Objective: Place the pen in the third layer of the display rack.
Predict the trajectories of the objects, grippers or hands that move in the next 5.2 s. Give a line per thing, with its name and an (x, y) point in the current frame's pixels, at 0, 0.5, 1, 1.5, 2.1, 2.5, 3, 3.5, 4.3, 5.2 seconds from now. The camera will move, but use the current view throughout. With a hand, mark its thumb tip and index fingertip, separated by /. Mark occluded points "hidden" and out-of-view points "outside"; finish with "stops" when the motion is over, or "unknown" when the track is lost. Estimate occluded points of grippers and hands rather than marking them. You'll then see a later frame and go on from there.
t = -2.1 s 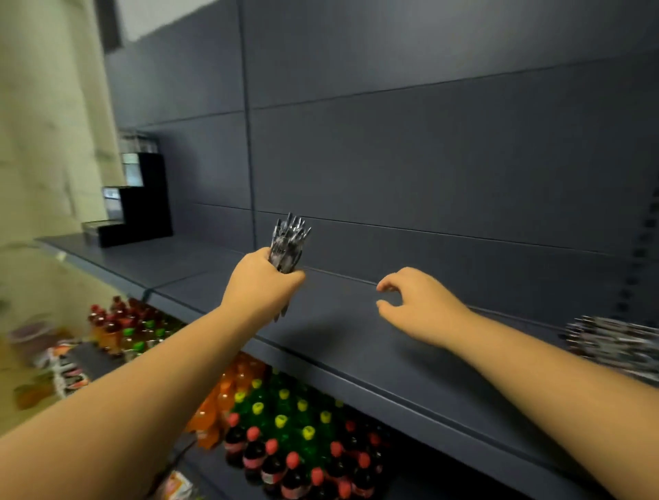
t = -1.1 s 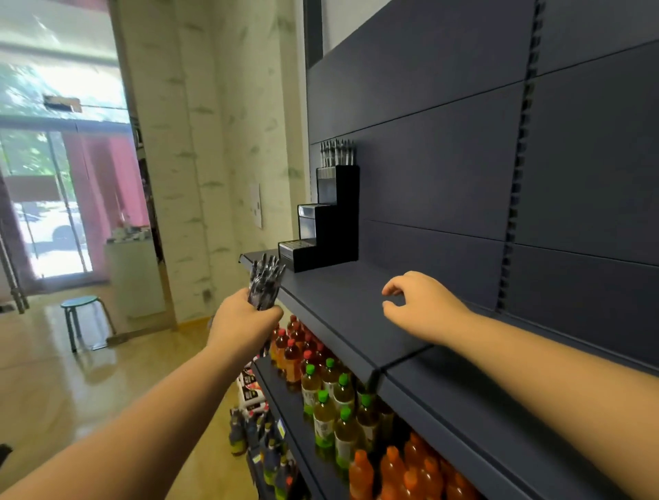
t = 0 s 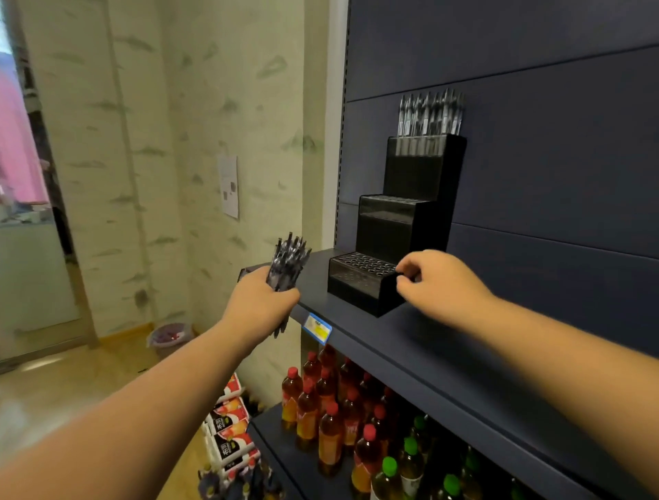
bunch of black gel pens: (285, 278) (304, 226) (316, 211) (339, 207) (357, 217) (358, 218) (358, 218) (357, 218) (350, 204) (367, 154)
black gel pen: hidden hidden (333, 216) (391, 162) (462, 82) (453, 89) (448, 104) (428, 123) stops
left hand: (290, 295)/(279, 301) (315, 232)/(312, 236) (328, 217)/(334, 213) (349, 214)/(349, 213) (368, 218)/(365, 224) (368, 217)/(366, 225) (368, 219)/(367, 225) (367, 219)/(367, 224) (359, 209)/(358, 212) (376, 162)/(378, 158)
right hand: (399, 278)/(394, 271) (321, 218)/(327, 212) (329, 208)/(326, 213) (379, 156)/(373, 158) (449, 79)/(455, 82) (444, 85)/(452, 93) (436, 98)/(442, 107) (411, 115)/(428, 122) (347, 196)/(352, 195) (374, 164)/(376, 157)

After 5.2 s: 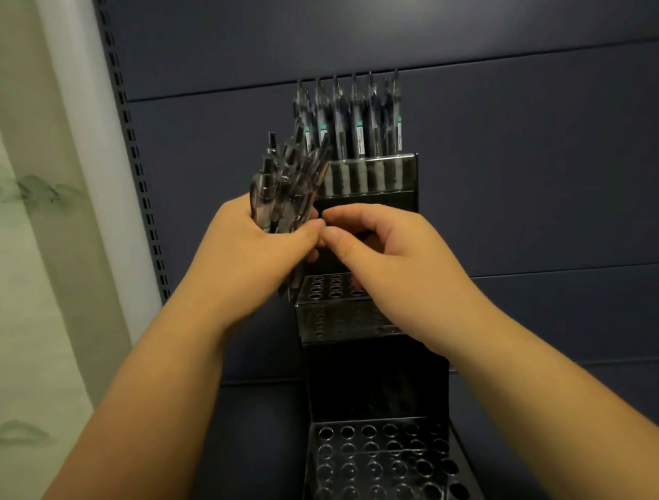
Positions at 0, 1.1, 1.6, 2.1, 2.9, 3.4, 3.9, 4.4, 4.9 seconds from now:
bunch of black gel pens: (285, 204) (233, 270) (249, 277) (251, 278) (252, 247) (246, 247) (258, 261) (271, 268) (249, 279)
black gel pen: hidden (386, 185) (318, 221) (314, 227) hidden hidden hidden (315, 249) (315, 249)
black gel pen: hidden hidden hidden hidden hidden hidden (269, 247) (287, 248) (394, 178)
left hand: (317, 220)/(317, 211) (265, 263)/(263, 276) (277, 268)/(276, 278) (279, 271)/(277, 280) (257, 277)/(267, 283) (253, 279)/(248, 288) (283, 270)/(275, 275) (293, 270)/(283, 280) (271, 278)/(267, 284)
right hand: (327, 228)/(313, 210) (398, 170)/(389, 173) (313, 203)/(318, 209) (304, 211)/(322, 233) (210, 267)/(263, 284) (226, 255)/(267, 279) (234, 214)/(281, 247) (273, 192)/(305, 234) (425, 111)/(414, 144)

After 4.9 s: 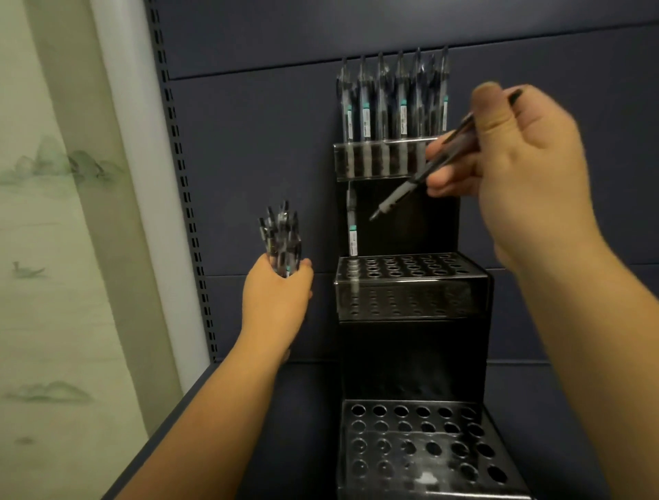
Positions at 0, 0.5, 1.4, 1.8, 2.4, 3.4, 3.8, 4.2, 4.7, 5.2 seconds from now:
bunch of black gel pens: (283, 258) (285, 261) (293, 266) (288, 266) (285, 258) (289, 258) (291, 264) stops
black gel pen: (445, 156) (405, 198) (378, 217) (372, 223) (370, 228) stops
black gel pen: hidden hidden hidden hidden hidden (387, 152) (403, 190) (400, 203) (391, 223) (387, 223)
left hand: (305, 258)/(301, 263) (307, 263)/(303, 269) (318, 274)/(312, 280) (314, 273)/(308, 274) (306, 262)/(302, 270) (307, 259)/(301, 271) (309, 265)/(303, 277) (311, 266)/(303, 278) (314, 270)/(308, 279) (315, 271)/(308, 282)
right hand: (486, 83)/(470, 119) (409, 172)/(404, 177) (373, 177)/(380, 149) (363, 201)/(379, 188) (352, 214)/(368, 214) (398, 129)/(398, 129) (404, 156)/(409, 138) (405, 174)/(404, 160) (400, 197)/(395, 216) (398, 210)/(399, 231)

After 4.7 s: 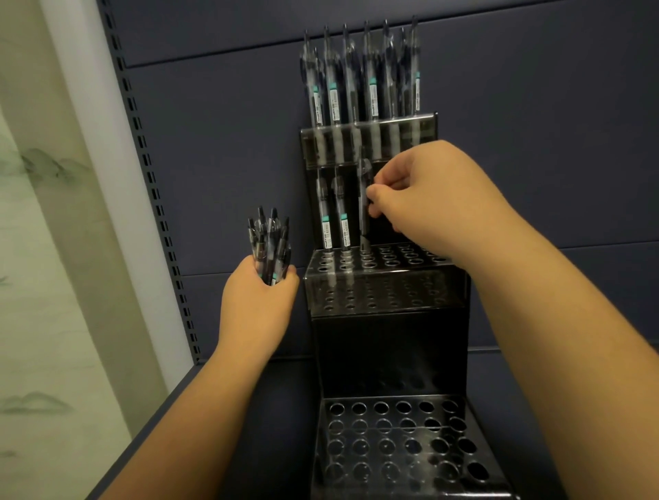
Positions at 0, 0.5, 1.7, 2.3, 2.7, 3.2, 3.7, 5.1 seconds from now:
bunch of black gel pens: (271, 262) (270, 262) (263, 236) (257, 235) (260, 233) (231, 230) (249, 259) (266, 261)
black gel pen: hidden hidden (282, 245) (287, 238) (289, 238) (283, 245) (421, 147) (385, 207)
left hand: (290, 266)/(283, 275) (291, 266)/(283, 278) (297, 246)/(292, 230) (301, 235)/(291, 225) (303, 246)/(291, 231) (261, 223)/(269, 230) (273, 248)/(271, 267) (300, 261)/(297, 264)
right hand: (374, 183)/(369, 204) (371, 198)/(375, 221) (261, 234)/(293, 249) (281, 223)/(271, 220) (293, 217)/(280, 208) (296, 220)/(281, 209) (424, 95)/(438, 66) (367, 189)/(388, 195)

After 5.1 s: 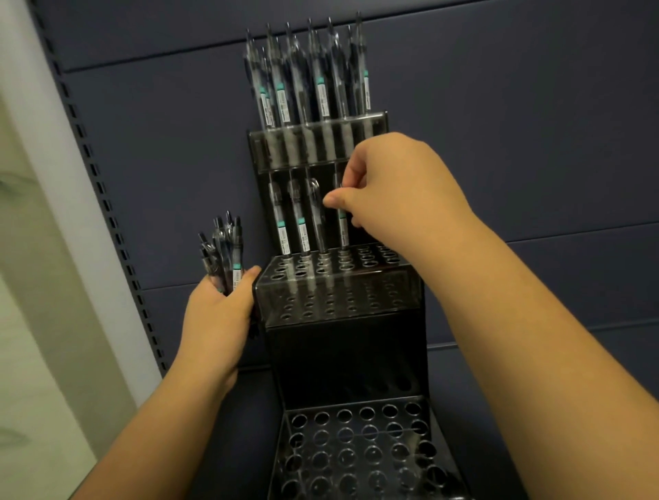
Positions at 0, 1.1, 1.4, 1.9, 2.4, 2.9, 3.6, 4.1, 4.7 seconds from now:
bunch of black gel pens: (226, 270) (216, 253) (217, 252) (226, 249) (231, 265) (226, 270) (235, 270) (228, 270) (229, 270)
black gel pen: hidden (225, 250) (230, 247) (232, 238) (311, 136) (378, 156) (361, 183) (365, 184) (359, 209)
left hand: (261, 268)/(259, 272) (253, 249)/(246, 242) (254, 248)/(249, 254) (260, 248)/(253, 251) (251, 263)/(245, 279) (252, 261)/(253, 271) (268, 267)/(262, 264) (255, 257)/(257, 263) (255, 258)/(257, 264)
right hand: (322, 191)/(343, 196) (222, 238)/(240, 256) (230, 233)/(238, 251) (232, 215)/(234, 236) (327, 92)/(317, 121) (373, 111)/(376, 139) (347, 149)/(360, 163) (357, 151)/(366, 170) (343, 196)/(366, 215)

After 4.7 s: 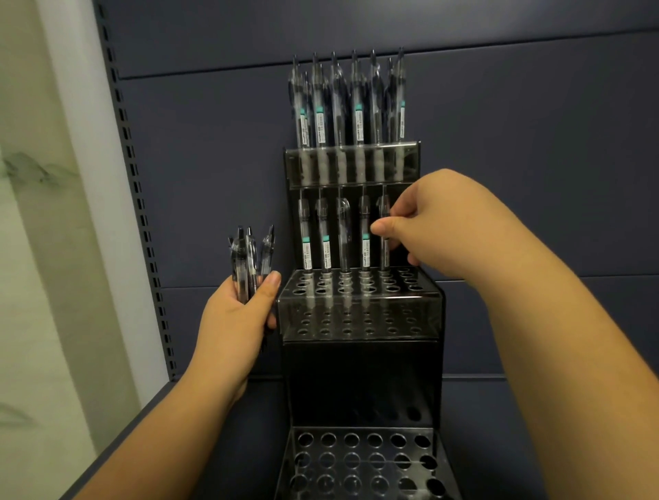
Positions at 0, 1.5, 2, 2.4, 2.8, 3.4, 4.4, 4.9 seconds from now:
bunch of black gel pens: (250, 278) (215, 258) (240, 282) (241, 282) (249, 284) (243, 271) (243, 270) (248, 274)
black gel pen: hidden (378, 143) (425, 186) (413, 211) (401, 223) hidden hidden hidden
black gel pen: hidden hidden hidden hidden hidden hidden (338, 186) (313, 217)
left hand: (276, 269)/(277, 275) (250, 247)/(253, 257) (270, 276)/(275, 276) (274, 283)/(276, 278) (283, 287)/(284, 278) (262, 271)/(270, 280) (259, 267)/(255, 290) (262, 272)/(253, 298)
right hand: (370, 219)/(389, 239) (386, 102)/(374, 136) (415, 149)/(440, 191) (396, 178)/(423, 211) (375, 209)/(409, 234) (320, 208)/(356, 239) (342, 157)/(331, 181) (307, 190)/(313, 177)

